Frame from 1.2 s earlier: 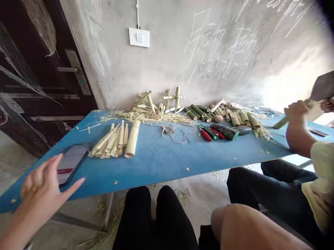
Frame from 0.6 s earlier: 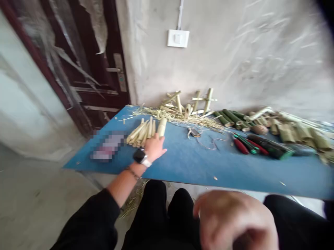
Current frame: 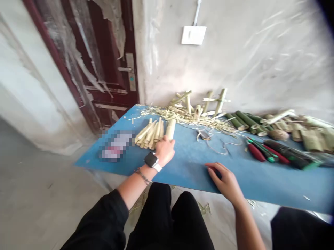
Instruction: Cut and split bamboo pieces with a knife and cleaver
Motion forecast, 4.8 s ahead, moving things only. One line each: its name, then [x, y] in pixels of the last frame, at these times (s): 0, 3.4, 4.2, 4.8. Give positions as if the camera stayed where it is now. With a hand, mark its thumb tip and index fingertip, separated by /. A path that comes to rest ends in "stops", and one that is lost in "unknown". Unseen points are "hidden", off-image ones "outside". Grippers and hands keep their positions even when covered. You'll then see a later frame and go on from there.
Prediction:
green and black cordless drill: [290, 155] [300, 162] [256, 159] [261, 158]
left hand: [170, 148]/[171, 142] [176, 151]/[175, 139] [165, 138]/[161, 134] [164, 132]/[163, 132]
right hand: [208, 169]/[204, 166] [274, 168]/[272, 155] [233, 164]/[236, 153] [234, 164]/[236, 152]

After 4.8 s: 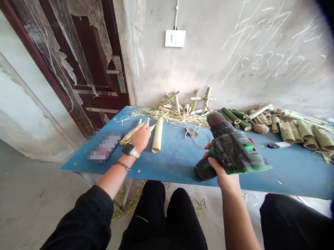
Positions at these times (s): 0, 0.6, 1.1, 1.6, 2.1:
pale tapered split bamboo piece: [149, 130] [144, 125] [145, 125] [147, 125] [157, 145]
left hand: [150, 133]/[150, 132] [143, 127]/[143, 119] [146, 119]/[144, 107] [148, 124]/[153, 120] [156, 140]/[164, 144]

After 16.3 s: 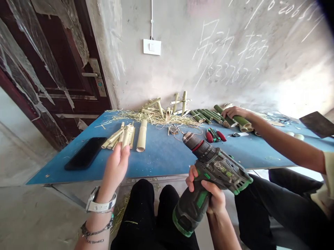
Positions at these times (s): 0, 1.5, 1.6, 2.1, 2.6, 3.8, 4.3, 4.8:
green and black cordless drill: [211, 174] [216, 165] [213, 162] [211, 152] [252, 163] [243, 166] [240, 180] [235, 173]
pale tapered split bamboo piece: [126, 141] [131, 158] [131, 158] [130, 158] [138, 154] [143, 157] [155, 151] [152, 156]
left hand: [130, 147]/[131, 148] [143, 155]/[143, 148] [143, 155]/[144, 148] [142, 156]/[142, 148] [148, 153]/[148, 143] [152, 155]/[151, 148] [157, 147]/[162, 146] [158, 149]/[162, 147]
right hand: [203, 182]/[197, 175] [219, 166]/[214, 157] [217, 164]/[211, 156] [212, 153]/[209, 146] [226, 165]/[225, 153] [227, 166]/[225, 161] [221, 181]/[217, 171] [224, 179]/[218, 167]

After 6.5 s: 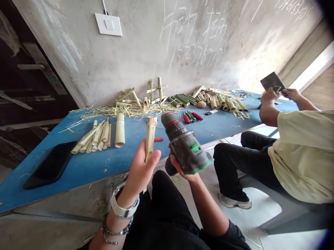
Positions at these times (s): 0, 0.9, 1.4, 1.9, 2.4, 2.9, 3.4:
pale tapered split bamboo piece: [149, 151] [138, 161] [148, 158] [135, 176] [128, 167] [126, 170] [137, 130]
left hand: [159, 149]/[161, 141] [141, 149]/[152, 149] [147, 129]/[155, 139] [123, 130]/[138, 156] [131, 140]/[141, 149] [129, 146]/[138, 151] [145, 129]/[148, 125]

